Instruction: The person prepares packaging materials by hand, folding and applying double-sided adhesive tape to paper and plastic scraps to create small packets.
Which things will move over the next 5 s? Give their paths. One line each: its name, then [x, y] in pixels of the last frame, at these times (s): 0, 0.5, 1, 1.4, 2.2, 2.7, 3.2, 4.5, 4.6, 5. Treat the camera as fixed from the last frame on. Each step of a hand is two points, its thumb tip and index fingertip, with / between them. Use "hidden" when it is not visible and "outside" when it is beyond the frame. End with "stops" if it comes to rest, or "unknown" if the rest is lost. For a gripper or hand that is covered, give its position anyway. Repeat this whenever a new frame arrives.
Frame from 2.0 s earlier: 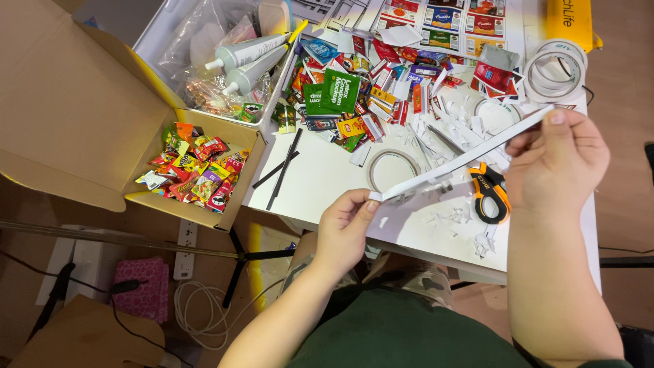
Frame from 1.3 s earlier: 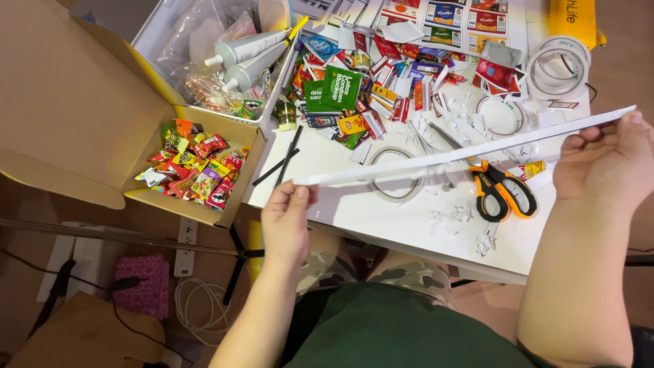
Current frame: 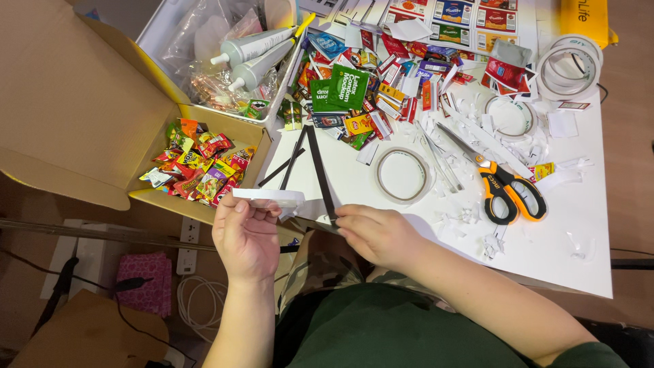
black paper strip with white underside: [321, 176] [322, 172] [322, 172] [318, 172] [307, 172] [303, 178] stops
white tape backing strip: [272, 196] [355, 203] [433, 170] [524, 140] [537, 156] stops
black paper strip with white underside: hidden hidden hidden hidden hidden hidden hidden hidden [612, 206] [586, 186]
left hand: [242, 202]/[244, 199] [341, 212]/[339, 200] [393, 232]/[391, 213] [337, 218]/[346, 207] [319, 208]/[322, 199] [331, 213]/[332, 204] [337, 215]/[338, 209] [349, 223]/[351, 218] [350, 223]/[351, 218] [361, 225]/[363, 214]
right hand: [343, 230]/[335, 224] [366, 220]/[364, 210] [448, 185]/[448, 179] [545, 147]/[551, 146] [497, 254]/[486, 241] [489, 262]/[489, 240] [490, 274]/[488, 262] unknown

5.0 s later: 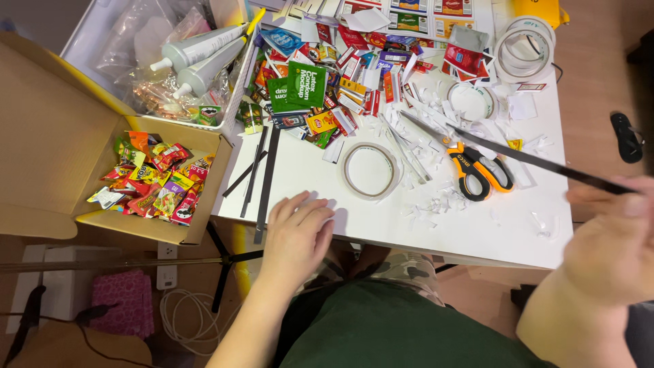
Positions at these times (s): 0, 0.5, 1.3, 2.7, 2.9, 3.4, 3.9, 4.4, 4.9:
black paper strip with white underside: [547, 166] [410, 191] [425, 183] [459, 175] [455, 169] [434, 176] [407, 155] [397, 171] [402, 162]
left hand: [333, 224]/[334, 213] [402, 214]/[411, 185] [412, 231]/[422, 201] [442, 214]/[451, 190] [434, 218]/[445, 191] [411, 247]/[421, 214] [380, 195]/[385, 178] [354, 171]/[358, 158] [317, 162]/[319, 151]
right hand: [639, 198]/[627, 188] [418, 238]/[422, 230] [506, 191]/[508, 186] [440, 230]/[445, 227] [436, 234]/[438, 233] [447, 213]/[449, 185] [424, 185]/[427, 169] [436, 183]/[424, 181] [448, 178]/[435, 173]

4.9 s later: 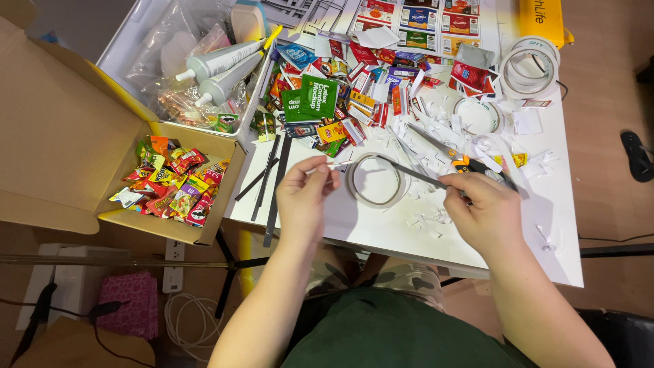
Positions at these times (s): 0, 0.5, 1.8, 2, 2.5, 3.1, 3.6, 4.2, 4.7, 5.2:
black paper strip with white underside: [409, 172] [393, 203] [398, 203] [399, 199] [396, 198] [399, 198] [379, 205] [389, 206] [392, 189] [391, 192]
left hand: [327, 170]/[329, 159] [340, 201]/[357, 190] [368, 242]/[372, 239] [369, 244]/[372, 241] [367, 239]/[369, 235] [370, 233]/[380, 233] [375, 252]/[369, 226] [381, 243]/[382, 222] [380, 230]/[381, 212] [378, 242]/[380, 222]
right hand: [453, 188]/[441, 183] [433, 198]/[422, 201] [376, 256]/[375, 258] [380, 249]/[380, 253] [379, 249]/[374, 244] [383, 256]/[380, 240] [427, 223]/[429, 209] [449, 213]/[449, 211] [386, 248]/[394, 241] [388, 250]/[393, 255]

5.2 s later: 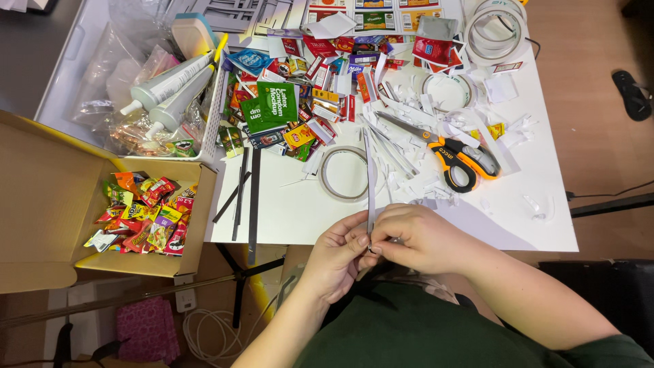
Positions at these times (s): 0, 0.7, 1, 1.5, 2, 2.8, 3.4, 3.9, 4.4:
black paper strip with white underside: [371, 186] [370, 172] [370, 179] [366, 200] [360, 193] [358, 187] [310, 187] [211, 211] hidden
white tape backing strip: hidden hidden hidden [428, 137] [472, 108] [434, 126] [433, 118] [417, 123] hidden
left hand: [367, 238]/[367, 217] [375, 249]/[369, 220] [368, 237]/[369, 242] [330, 249]/[326, 264] [303, 238]/[299, 255] [305, 232]/[297, 256] [239, 230]/[246, 251] [150, 259]/[190, 247] unknown
right hand: [374, 248]/[379, 252] [393, 209]/[389, 215] [378, 218]/[377, 224] [464, 111]/[458, 114] [533, 75]/[527, 82] [484, 102]/[478, 100] [499, 93]/[497, 94] [477, 93]/[480, 99] [415, 146]/[420, 160]

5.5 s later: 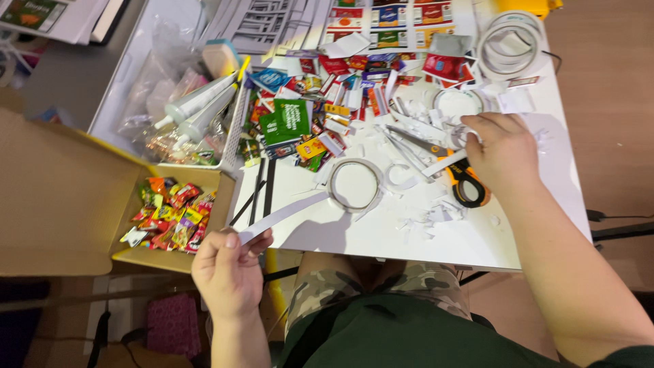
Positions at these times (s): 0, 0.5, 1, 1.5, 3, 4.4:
black paper strip with white underside: [282, 215] [306, 231] [371, 177] [272, 198] [262, 222] [262, 222]
white tape backing strip: [441, 165] [461, 160] [461, 160] [461, 160] hidden hidden
thin roll of double-sided tape: [355, 185] [355, 185] [355, 185] [355, 185] [421, 155] [393, 181]
left hand: [233, 237]/[238, 258] [271, 249]/[285, 262] [338, 250]/[338, 227] [281, 235]/[271, 217] [429, 238]/[394, 188] [376, 172]/[377, 157]
right hand: [472, 133]/[464, 119] [368, 224]/[369, 196] [360, 196]/[365, 196] [354, 206]/[350, 201] [440, 161]/[433, 161] [399, 213]/[409, 207]

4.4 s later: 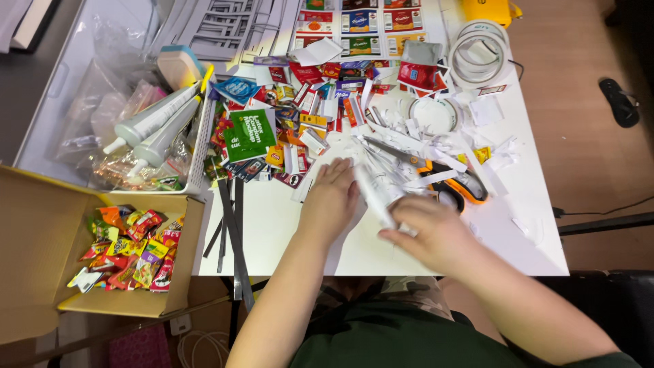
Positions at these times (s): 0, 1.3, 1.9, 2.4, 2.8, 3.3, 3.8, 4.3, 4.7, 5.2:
thin roll of double-sided tape: [374, 196] [347, 222] [347, 222] [347, 222] [347, 222] [347, 222] [336, 220] [295, 224] [290, 226] [290, 226]
orange and black scissors: [429, 168] [437, 141] [378, 178] [391, 165] [386, 188] [394, 185] [371, 202] [321, 227] [330, 230] [326, 234]
metal tweezers: [372, 174] [372, 174] [372, 174] [372, 174] [372, 174] [372, 174] [372, 174] [372, 174] [371, 156] [354, 181]
left hand: [354, 184]/[355, 168] [323, 163]/[327, 160] [343, 165]/[344, 174] [319, 158]/[332, 168] [354, 175]/[353, 166] [357, 174]/[359, 180] [347, 253]/[344, 233] [294, 254]/[298, 245] [335, 241]/[333, 233] [350, 199]/[344, 170]
right hand: [383, 230]/[392, 223] [437, 144]/[431, 132] [386, 186]/[389, 171] [427, 173]/[414, 162] [419, 188]/[408, 178] [424, 201]/[414, 180] [398, 231]/[387, 205] [341, 250]/[337, 235] [380, 170]/[386, 157] [374, 185]/[368, 169]

